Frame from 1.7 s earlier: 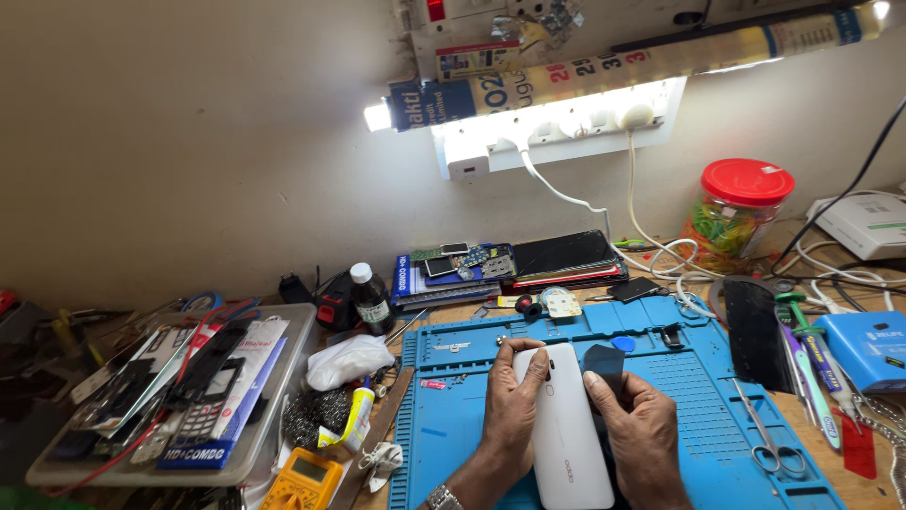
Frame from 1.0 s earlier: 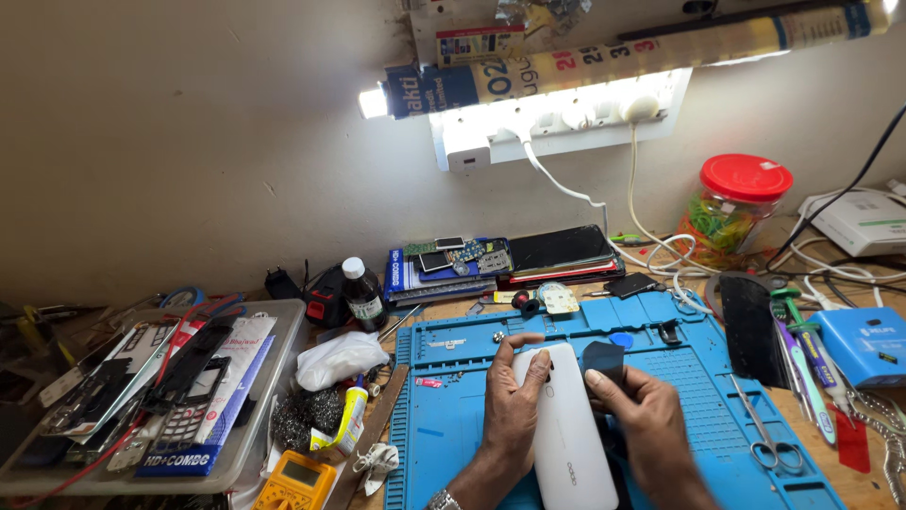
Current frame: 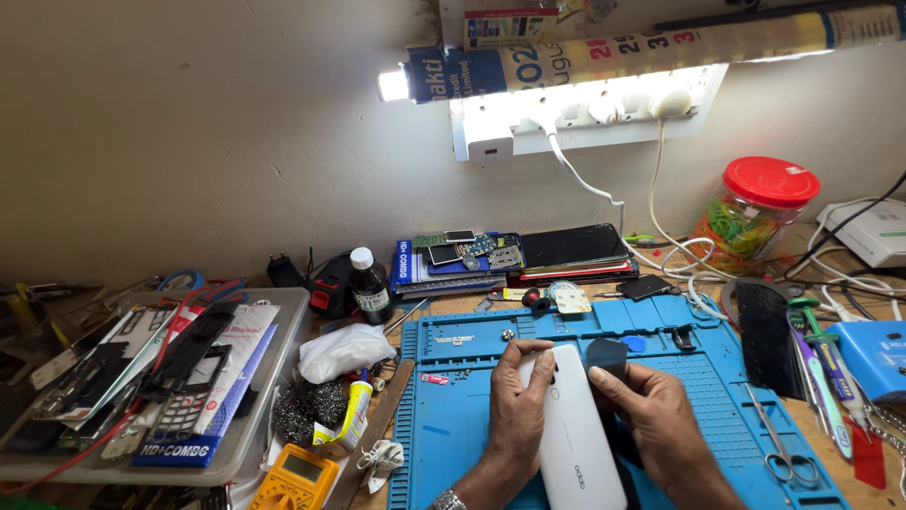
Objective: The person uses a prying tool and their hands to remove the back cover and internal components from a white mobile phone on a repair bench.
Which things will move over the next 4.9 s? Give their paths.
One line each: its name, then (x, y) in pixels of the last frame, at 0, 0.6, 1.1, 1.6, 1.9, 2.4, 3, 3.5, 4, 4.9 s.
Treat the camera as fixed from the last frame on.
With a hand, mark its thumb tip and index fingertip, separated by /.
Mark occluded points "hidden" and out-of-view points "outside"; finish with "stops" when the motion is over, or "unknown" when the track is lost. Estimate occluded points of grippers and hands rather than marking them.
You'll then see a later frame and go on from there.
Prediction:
white smartphone body: (576, 431) (579, 428) (577, 429) (579, 432) (577, 439) (582, 442) (579, 449) (552, 409) (537, 420) (580, 467)
white phone back cover: (576, 431) (579, 428) (577, 429) (579, 432) (577, 439) (582, 442) (579, 449) (552, 409) (537, 420) (580, 467)
thin metal prying card: (607, 358) (606, 348) (603, 343) (603, 340) (614, 346) (620, 352) (634, 342) (648, 378) stops
left hand: (552, 352)/(555, 352) (552, 352)/(557, 353) (554, 353)/(557, 353) (557, 355)/(560, 355) (566, 363)/(565, 356) (579, 372)/(582, 373) (562, 360)/(572, 362) (523, 330)/(535, 329) (515, 335)/(529, 334) (621, 450)/(620, 415)
right hand: (597, 372)/(586, 375) (591, 363)/(586, 362) (587, 359)/(584, 358) (588, 360)/(585, 359) (605, 365)/(596, 362) (609, 372)/(603, 371) (637, 354)/(628, 365) (641, 467)/(633, 423) (671, 476)/(654, 450) (636, 489)/(631, 414)

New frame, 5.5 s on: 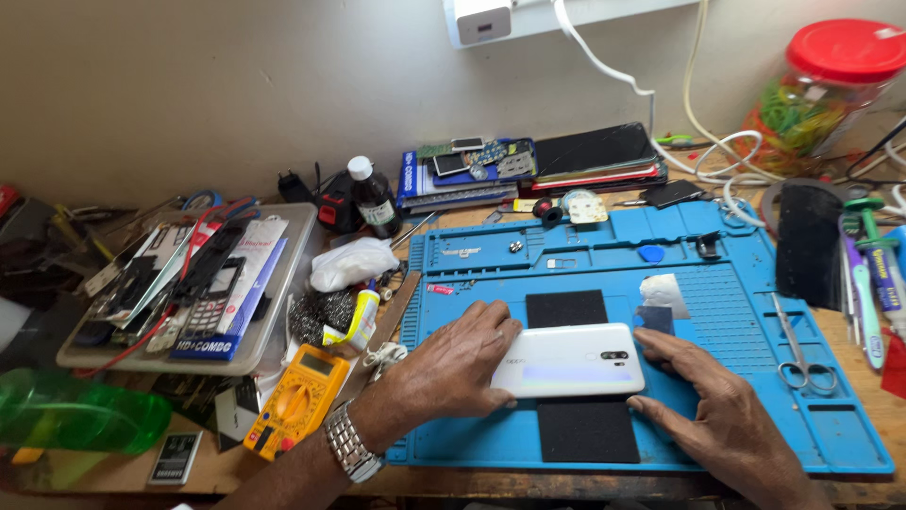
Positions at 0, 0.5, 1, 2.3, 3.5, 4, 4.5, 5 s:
white phone back cover: (566, 360) (568, 365) (572, 363) (570, 326) (574, 326) (552, 304) stops
left hand: (506, 408)/(514, 337) (500, 404)/(509, 341) (508, 403)/(523, 325) (556, 331)/(547, 337) (551, 315)/(553, 317) (512, 279)/(516, 273) (505, 278)/(513, 268) (499, 280)/(508, 273)
right hand: (633, 403)/(639, 332) (630, 407)/(619, 326) (631, 405)/(612, 335) (669, 355)/(669, 337) (732, 339)/(733, 318) (717, 378)/(720, 351) (608, 434)/(612, 368) (592, 450)/(584, 362)

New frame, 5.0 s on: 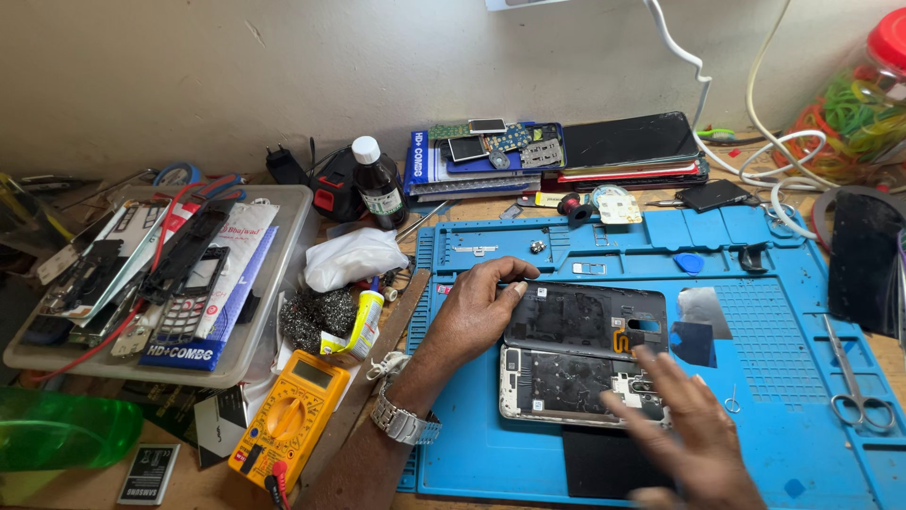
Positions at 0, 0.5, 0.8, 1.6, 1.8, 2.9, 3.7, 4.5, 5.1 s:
white phone back cover: (585, 317) (587, 326) (589, 322) (548, 382) (552, 380) (611, 399) (604, 401) (602, 400) (607, 385)
metal tweezers: outside outside outside outside outside hidden (709, 286) (656, 264) outside
left hand: (524, 286)/(532, 277) (523, 286)/(533, 280) (527, 289)/(534, 279) (502, 403)/(507, 391) (507, 401)/(510, 386) (582, 451)/(599, 380) (581, 448)/(602, 381) (571, 452)/(601, 377) (581, 436)/(601, 356)
right hand: (626, 488)/(614, 383) (761, 393)/(679, 348) (793, 356)/(728, 327) outside outside unknown

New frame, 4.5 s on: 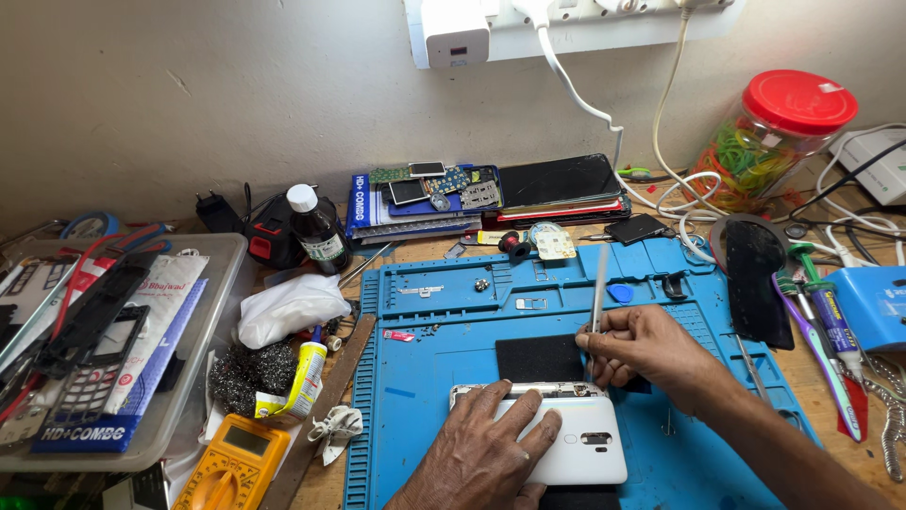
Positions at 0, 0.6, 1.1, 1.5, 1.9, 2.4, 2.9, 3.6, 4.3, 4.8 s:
white smartphone body: (538, 392) (538, 392) (538, 392) (538, 392) (538, 392) (538, 392) (538, 392) (538, 392) (538, 392) (548, 456)
white phone back cover: (558, 442) (558, 431) (556, 461) (554, 465) (551, 462) (542, 419) (544, 417) (448, 324) (476, 312) (476, 312)
metal tweezers: (597, 305) (830, 324) (809, 374) (837, 386) stops
left hand: (531, 500)/(555, 417) (539, 488)/(553, 401) outside/(548, 433) outside/(552, 432) outside/(543, 425) (526, 454)/(527, 396) (532, 456)/(525, 401) (445, 313)/(463, 297) (501, 376)/(499, 314) (527, 461)/(513, 412)
right hand: (578, 337)/(581, 351) (794, 361)/(799, 376) (801, 379)/(817, 380) (589, 411)/(561, 393) (624, 315)/(616, 300) (619, 417)/(608, 392) (629, 386)/(614, 395) (660, 380)/(659, 348) (655, 406)/(659, 372) (660, 440)/(663, 404)

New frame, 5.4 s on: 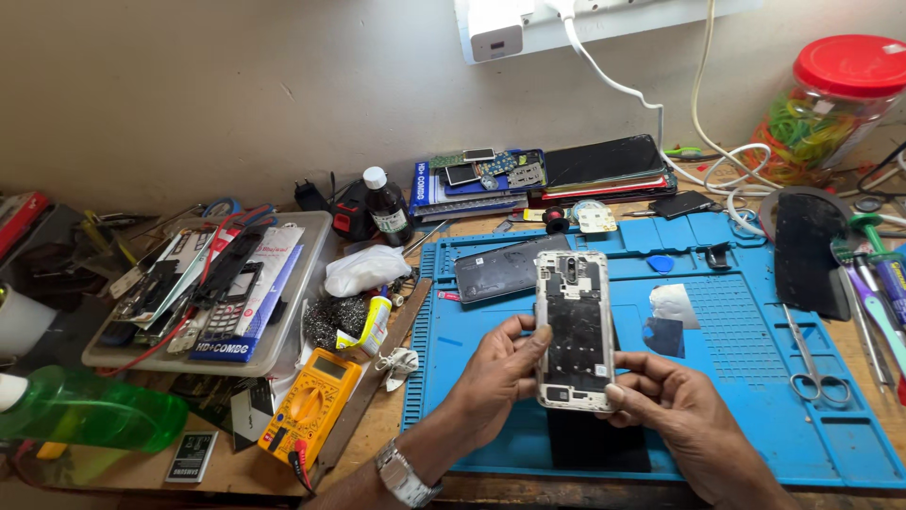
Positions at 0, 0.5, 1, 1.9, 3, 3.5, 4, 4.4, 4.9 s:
white smartphone body: (575, 331) (575, 338) (573, 334) (581, 332) (597, 327) (591, 323) (560, 319) (562, 320) (560, 329)
left hand: (552, 337)/(557, 334) (551, 398)/(565, 388) (547, 393)/(562, 384) (551, 395)/(562, 388) (540, 392)/(537, 407) (519, 386)/(515, 338) (562, 379)/(562, 349) (559, 381)/(559, 351) (551, 389)/(553, 356)
right hand: (614, 388)/(603, 365) (624, 398)/(613, 372) (619, 395)/(614, 373) (622, 398)/(614, 373) (636, 396)/(626, 367) (632, 390)/(619, 360) (635, 429)/(619, 381) (623, 437)/(593, 376) (709, 409)/(695, 349)

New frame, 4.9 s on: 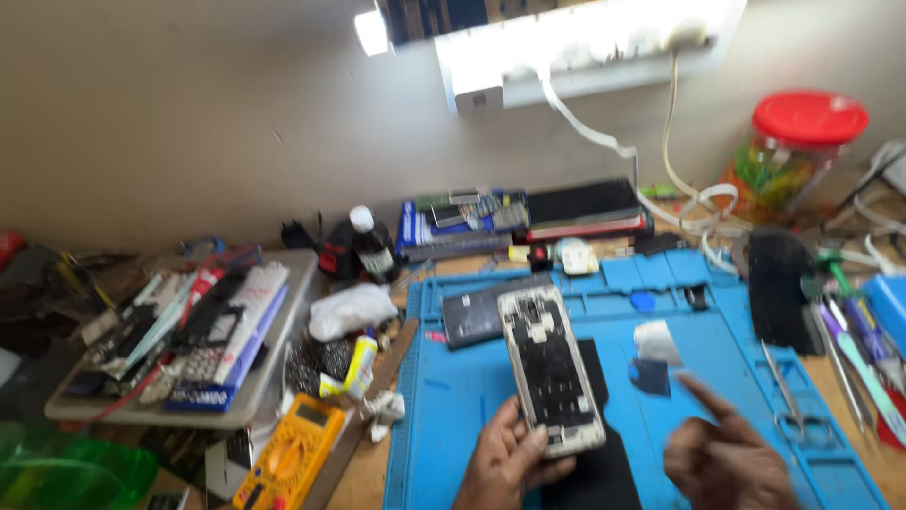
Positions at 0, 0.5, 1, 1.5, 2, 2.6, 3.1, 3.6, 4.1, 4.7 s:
white smartphone body: (551, 371) (558, 375) (569, 377) (584, 385) (589, 390) (592, 397) (605, 401) stops
left hand: (542, 428)/(543, 392) (543, 428)/(539, 394) (543, 421)/(550, 394) (555, 429)/(559, 400) (556, 431)/(561, 398) (570, 437)/(574, 399) (578, 442)/(580, 401) (559, 440)/(560, 390) stops
right hand: (699, 445)/(681, 382) (817, 401)/(713, 344) (630, 333)/(621, 305) (597, 310)/(596, 315) (611, 319)/(591, 308) (641, 335)/(598, 309) (595, 324)/(604, 330) (645, 330)/(600, 307) (622, 320)/(607, 320) (585, 311)/(593, 331)

